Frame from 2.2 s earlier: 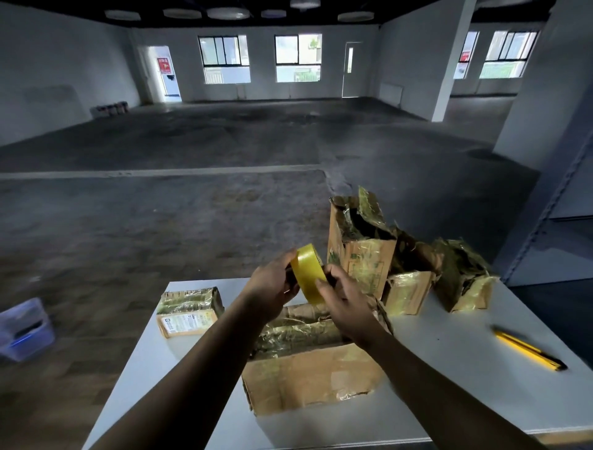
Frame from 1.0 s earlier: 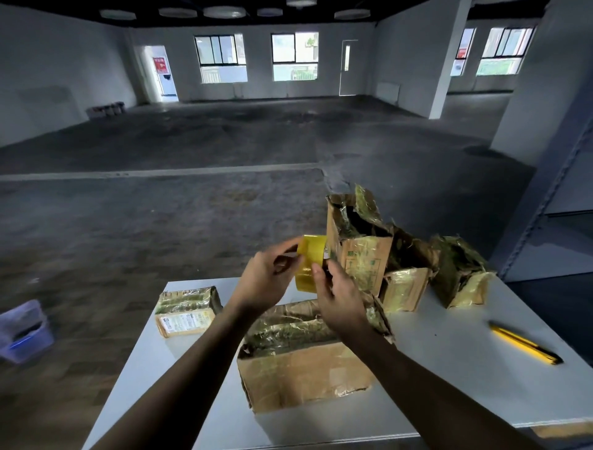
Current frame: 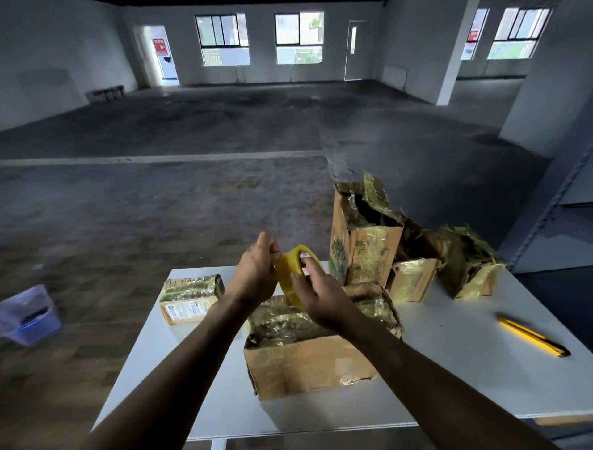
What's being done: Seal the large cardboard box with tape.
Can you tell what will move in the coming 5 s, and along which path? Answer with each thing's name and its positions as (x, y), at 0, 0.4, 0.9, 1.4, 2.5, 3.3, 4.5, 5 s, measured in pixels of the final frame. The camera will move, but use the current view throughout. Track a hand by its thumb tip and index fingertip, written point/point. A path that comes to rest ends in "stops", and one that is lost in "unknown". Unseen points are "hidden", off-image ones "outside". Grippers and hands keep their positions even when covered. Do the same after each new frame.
yellow tape roll: (296, 275) (310, 279) (381, 295) (383, 294) (370, 308) (373, 313) (371, 310) (382, 332)
left hand: (272, 255)/(274, 257) (293, 255)/(296, 269) (333, 220)/(332, 241) (335, 242)/(332, 249) (346, 297)/(347, 300) (350, 280)/(364, 279) (356, 328)/(356, 283) (356, 334)/(367, 293)
right hand: (288, 271)/(287, 263) (305, 280)/(307, 262) (364, 261)/(373, 280) (388, 260)/(385, 275) (374, 269)/(374, 282) (385, 279)/(380, 295) (380, 270)/(380, 294) (387, 285)/(395, 322)

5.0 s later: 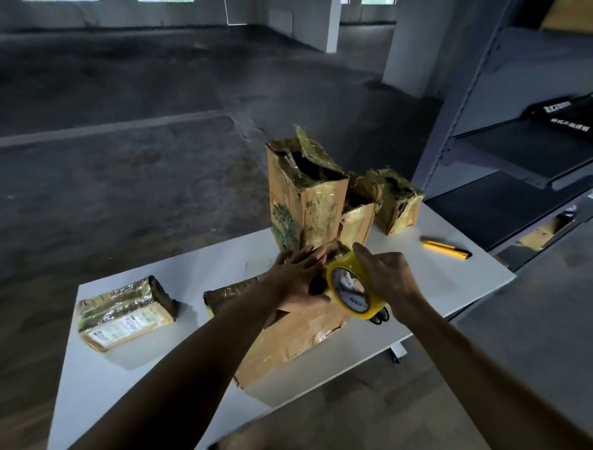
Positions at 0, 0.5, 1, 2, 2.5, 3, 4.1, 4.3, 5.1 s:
yellow tape roll: (355, 285) (350, 293) (358, 323) (336, 328) (338, 318) (341, 323) (337, 316) (330, 320) (334, 325)
large long cardboard box: (278, 319) (278, 319) (283, 318) (281, 308) (273, 303) (278, 300) (281, 305) stops
black-handled scissors: (380, 315) (380, 315) (380, 315) (380, 315) (380, 315) (368, 286) (369, 305) (376, 296) (387, 310)
left hand: (330, 294)/(329, 252) (328, 284)/(341, 263) (334, 285)/(339, 264) (348, 294)/(328, 239) (340, 270)/(325, 238) (340, 282)/(346, 258) (345, 298)/(328, 290) (345, 300)/(327, 292) (341, 305)/(327, 295)
right hand: (354, 240)/(365, 272) (350, 253)/(351, 279) (359, 296)/(363, 318) (349, 317)/(338, 328) (342, 306)/(352, 327) (360, 298)/(359, 298) (372, 318)/(377, 313) (371, 308)/(378, 307) (393, 326)/(397, 318)

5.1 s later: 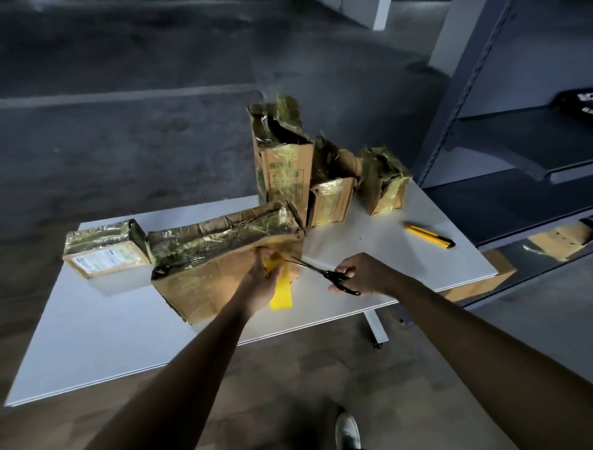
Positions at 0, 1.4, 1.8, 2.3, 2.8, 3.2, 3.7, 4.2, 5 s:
yellow tape roll: (279, 283) (273, 297) (279, 299) (283, 298) (290, 283) (278, 280) (268, 278) (259, 280) (234, 274)
black-handled scissors: (327, 275) (314, 257) (333, 283) (334, 278) stops
left hand: (282, 262)/(274, 253) (284, 279)/(277, 266) (286, 279)/(282, 274) (291, 277)/(285, 270) (293, 268)/(285, 270) (277, 266)/(272, 260) (240, 264)/(246, 270) (235, 262)/(236, 254) (209, 245)/(208, 258)
right hand: (328, 289)/(337, 284) (322, 268)/(322, 262) (338, 295)/(342, 283) (342, 289)/(342, 284) (307, 274)/(297, 288) (282, 271)/(279, 277) (263, 274)/(276, 279) (251, 273)/(265, 279) (216, 268)/(223, 265)

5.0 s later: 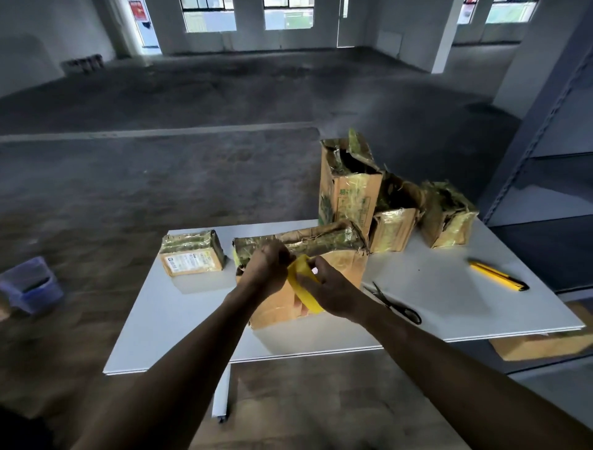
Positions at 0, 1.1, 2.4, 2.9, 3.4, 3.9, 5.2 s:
yellow tape roll: (305, 283) (350, 290) (337, 246) (322, 225) (304, 235) (303, 243) (327, 237)
large long cardboard box: (301, 270) (289, 272) (292, 255) stops
left hand: (288, 254)/(286, 265) (301, 266)/(283, 236) (314, 178)/(314, 211) (280, 191)/(278, 201) (247, 233)/(247, 243) (269, 259)/(269, 268) (279, 240)/(283, 234)
right hand: (295, 273)/(299, 272) (340, 258)/(341, 265) (332, 219)/(331, 223) (318, 191)/(319, 212) (281, 207)/(305, 225) (280, 218)/(302, 236) (315, 206)/(333, 228)

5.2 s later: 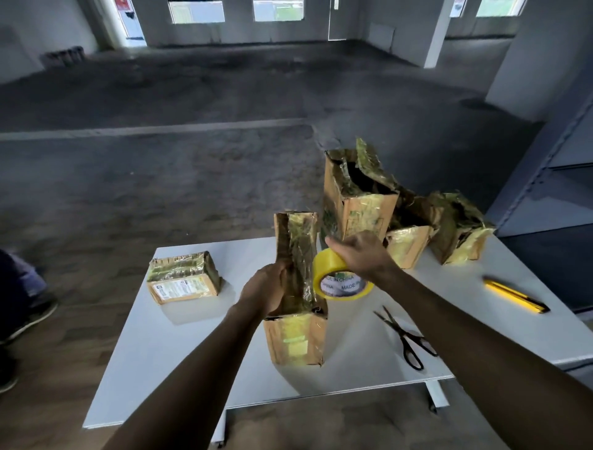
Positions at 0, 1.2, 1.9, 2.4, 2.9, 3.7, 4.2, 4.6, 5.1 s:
yellow tape roll: (342, 275) (331, 275) (352, 272) (357, 296) (370, 312) (344, 313) (337, 318) (345, 318) (345, 321)
left hand: (283, 271)/(287, 262) (319, 270)/(309, 233) (314, 273)/(310, 245) (332, 262)/(308, 255) (327, 268)/(313, 260) (322, 289)/(302, 253) (318, 291)/(303, 253) (348, 290)/(353, 276) (359, 326)/(347, 301)
right hand: (326, 237)/(349, 265) (331, 228)/(335, 253) (352, 225)/(346, 240) (346, 265)/(362, 295) (350, 289)/(376, 302) (343, 291)/(361, 312) (330, 291)/(331, 303) (346, 293)/(352, 306) (403, 344)/(407, 327)

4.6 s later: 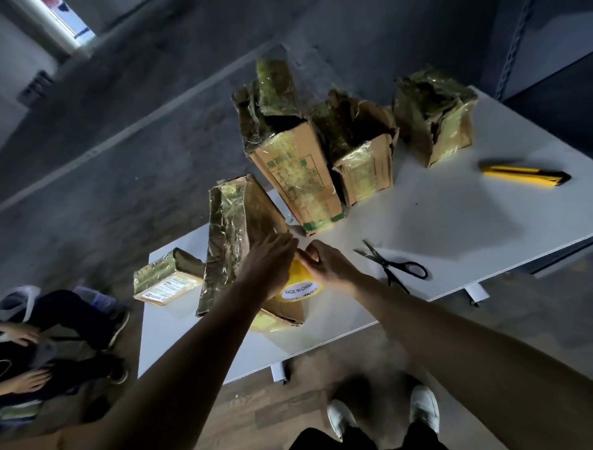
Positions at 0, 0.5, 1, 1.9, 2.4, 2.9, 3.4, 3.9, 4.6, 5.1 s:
yellow tape roll: (299, 279) (302, 281) (302, 280) (298, 275) (293, 270) (293, 270) (300, 271) (308, 244) (328, 235) (355, 243)
black-handled scissors: (388, 265) (388, 262) (384, 263) (349, 263) (309, 291) (299, 325) (293, 320) (301, 319) (379, 258) (390, 261)
left hand: (291, 251)/(297, 232) (314, 284)/(304, 258) (312, 281)/(302, 256) (300, 267)/(285, 266) (301, 258)/(278, 252) (303, 259)/(283, 259) (304, 264)/(289, 259) (305, 246)/(296, 235) (320, 250)/(313, 233) (349, 266)/(350, 248)
right hand: (295, 253)/(309, 262) (383, 277)/(387, 257) (397, 273)/(396, 259) (333, 262)/(342, 271) (304, 296)/(302, 310) (290, 325)/(294, 341) (280, 311)/(282, 326) (282, 323)/(300, 335) (388, 267)/(390, 262) (401, 245)/(398, 243)

